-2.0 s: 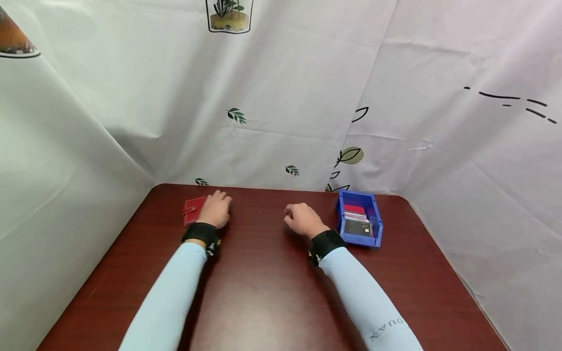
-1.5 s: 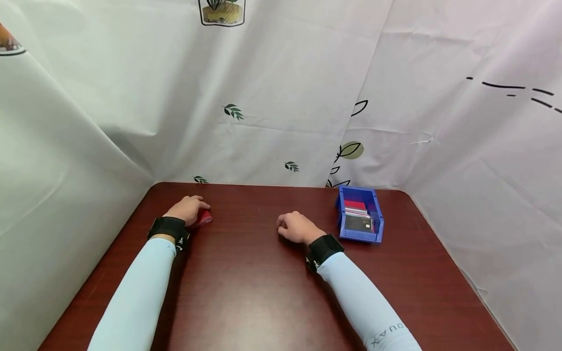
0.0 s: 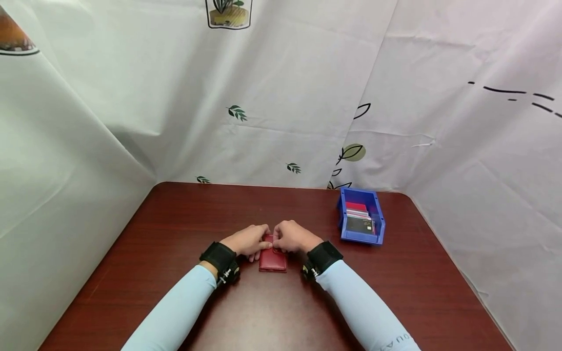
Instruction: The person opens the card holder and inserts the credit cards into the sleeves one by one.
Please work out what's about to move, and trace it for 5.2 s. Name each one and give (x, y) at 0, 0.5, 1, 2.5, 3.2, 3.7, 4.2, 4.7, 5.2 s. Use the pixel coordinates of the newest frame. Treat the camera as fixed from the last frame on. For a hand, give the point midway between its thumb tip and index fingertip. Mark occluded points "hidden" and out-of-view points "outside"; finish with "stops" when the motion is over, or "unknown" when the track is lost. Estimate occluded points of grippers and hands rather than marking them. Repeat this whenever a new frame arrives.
red card holder: (273, 255) (275, 262) (278, 262) (279, 261) (278, 261) (273, 260) (264, 259) stops
left hand: (272, 245) (273, 251) (280, 262) (285, 267) (282, 265) (271, 256) (249, 265) stops
right hand: (276, 248) (278, 258) (280, 258) (294, 262) (295, 265) (295, 266) (295, 266) (299, 253) (362, 216)

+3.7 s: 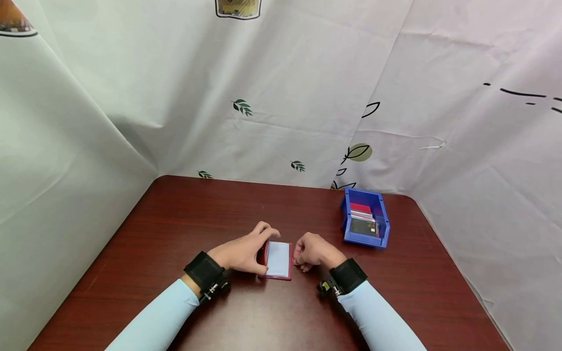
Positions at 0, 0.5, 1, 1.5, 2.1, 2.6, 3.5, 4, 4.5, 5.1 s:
black credit card: (364, 227) (364, 227) (364, 227) (364, 227) (357, 226) (359, 225) (332, 211) (295, 217) (267, 239) (256, 254)
left hand: (273, 256) (250, 264) (254, 262) (254, 263) (255, 262) (255, 262) (255, 262) (255, 262) (254, 263) (250, 263)
right hand: (297, 266) (297, 266) (301, 254) (367, 218) (368, 231) (366, 227) (333, 213) (297, 218) (268, 238) (254, 252)

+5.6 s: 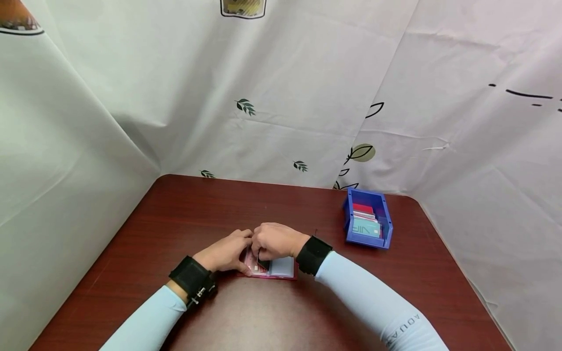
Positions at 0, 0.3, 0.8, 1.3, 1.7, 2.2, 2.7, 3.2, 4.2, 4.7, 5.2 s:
black credit card: (263, 261) (266, 265) (274, 267) (283, 266) (284, 264) (284, 259) stops
teal credit card: (366, 227) (366, 227) (366, 227) (366, 227) (366, 227) (366, 227) (366, 227) (356, 225) (358, 224) (354, 198) (322, 197)
left hand: (255, 263) (257, 264) (256, 264) (258, 260) (257, 261) (256, 260) (256, 260) (257, 260) (258, 261) (260, 262) (279, 264)
right hand: (259, 258) (261, 261) (266, 262) (275, 267) (276, 263) (335, 198) (364, 221) (363, 223) (367, 231) (360, 201) (333, 204)

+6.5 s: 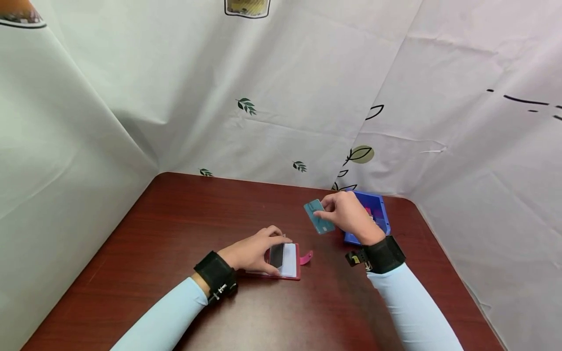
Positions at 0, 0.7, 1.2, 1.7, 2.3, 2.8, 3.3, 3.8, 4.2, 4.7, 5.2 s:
teal credit card: (320, 216) (291, 241) (282, 253) (279, 256) (275, 255) (265, 256) stops
left hand: (288, 261) (260, 263) stops
right hand: (319, 216) (293, 237) (285, 249) (285, 255) (281, 254) (273, 256) (269, 255) (273, 242) (331, 208) (364, 228) (366, 234)

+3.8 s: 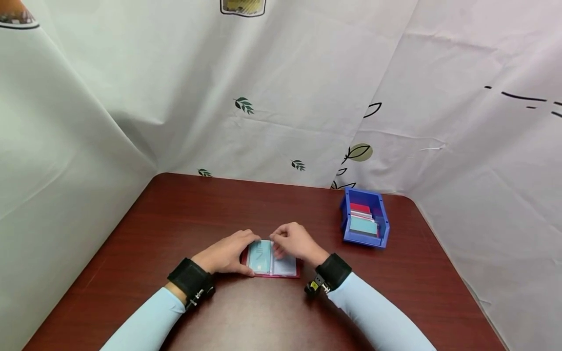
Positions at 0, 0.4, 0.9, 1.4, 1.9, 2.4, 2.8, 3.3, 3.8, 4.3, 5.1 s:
teal credit card: (364, 225) (364, 225) (364, 225) (358, 225) (360, 212) (326, 215) (305, 228) (281, 244) (269, 257) (271, 263) (281, 265)
right hand: (272, 242) (330, 207) (363, 226) (365, 233) (365, 216) (329, 214) (304, 226) (280, 244) (269, 256) (265, 261) (273, 264)

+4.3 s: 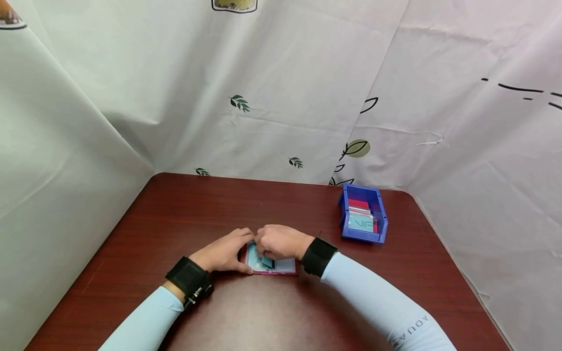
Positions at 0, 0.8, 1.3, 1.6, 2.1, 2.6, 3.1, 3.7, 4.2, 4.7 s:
teal credit card: (268, 260) (279, 263) (280, 260) (281, 255) (284, 256) (282, 254) (282, 255) (281, 254) (279, 254) (269, 253)
teal credit card: (361, 222) (361, 222) (361, 222) (361, 222) (361, 222) (361, 222) (361, 222) (347, 216) stops
left hand: (257, 260) (259, 260) (258, 260) (262, 262) (293, 258) (290, 255) (291, 257) (288, 257) (289, 256) (279, 260)
right hand: (263, 259) (271, 262) (274, 256) (296, 235) (342, 210) (356, 209) (361, 217) stops

